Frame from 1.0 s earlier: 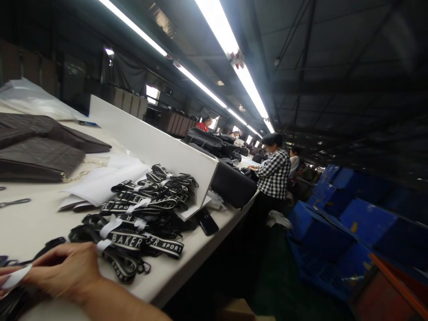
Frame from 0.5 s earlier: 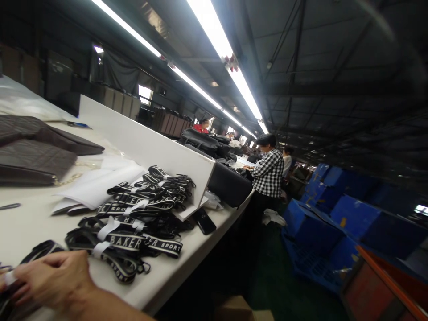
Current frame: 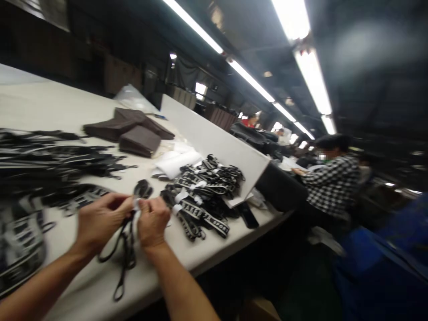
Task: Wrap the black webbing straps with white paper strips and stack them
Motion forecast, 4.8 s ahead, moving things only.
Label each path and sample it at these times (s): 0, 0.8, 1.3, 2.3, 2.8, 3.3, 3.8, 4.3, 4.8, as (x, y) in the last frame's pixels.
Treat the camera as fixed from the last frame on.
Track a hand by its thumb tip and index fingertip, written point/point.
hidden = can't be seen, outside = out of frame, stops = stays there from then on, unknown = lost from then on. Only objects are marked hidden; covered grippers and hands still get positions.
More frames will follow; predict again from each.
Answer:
black lettered webbing strap: (132, 230) (154, 200) (198, 181) (198, 174) stops
black lettered webbing strap: hidden hidden hidden hidden hidden (263, 207) (227, 197) (214, 212) (203, 214)
white paper strip: (136, 206) (153, 181) (196, 176) hidden hidden hidden hidden hidden hidden
right hand: (143, 202)/(141, 210) (156, 183)/(156, 183) (196, 179)/(197, 177) (190, 190)/(188, 177) unknown

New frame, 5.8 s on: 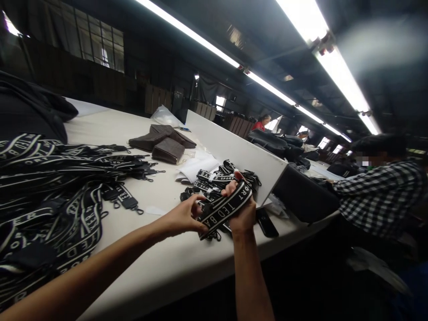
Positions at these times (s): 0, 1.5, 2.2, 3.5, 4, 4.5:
black lettered webbing strap: (225, 207) (158, 180) (169, 201) (166, 205) (174, 216) (170, 231)
white paper strip: (157, 211) (147, 213) (168, 206) (168, 193) (175, 205) (174, 210)
left hand: (210, 231)/(207, 202) (162, 180)/(163, 177) (172, 197)/(177, 195) unknown
right hand: (241, 186)/(236, 175) (161, 217)/(165, 217) (174, 197)/(174, 199) (167, 202)/(163, 199) (172, 208)/(172, 201) (170, 211)/(171, 212)

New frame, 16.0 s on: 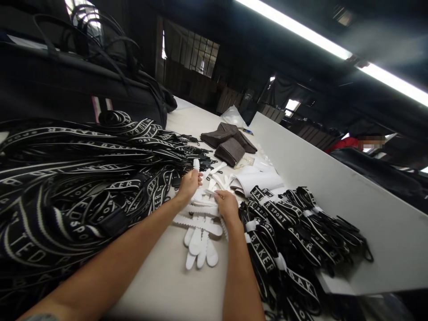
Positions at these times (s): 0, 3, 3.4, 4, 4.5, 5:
bunch of white paper strips: (205, 210) (215, 214) (215, 214) (206, 216) (207, 208) (210, 212)

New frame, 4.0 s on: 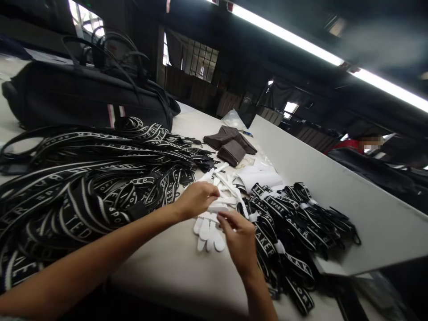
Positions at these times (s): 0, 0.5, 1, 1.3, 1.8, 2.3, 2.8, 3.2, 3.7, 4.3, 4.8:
bunch of white paper strips: (214, 207) (213, 203) (216, 207) (213, 205) (209, 194) (210, 203) (217, 199) (217, 197) (216, 204) (209, 190) (213, 203)
left hand: (217, 197)/(221, 199) (207, 189)/(208, 190) (209, 200)/(212, 201) (213, 185)/(213, 190) (198, 168)/(201, 175) (201, 175)/(200, 177) (218, 189)/(221, 187) (223, 204)/(223, 206) (223, 214)/(218, 216) (204, 176)/(206, 178) (220, 215)/(218, 221)

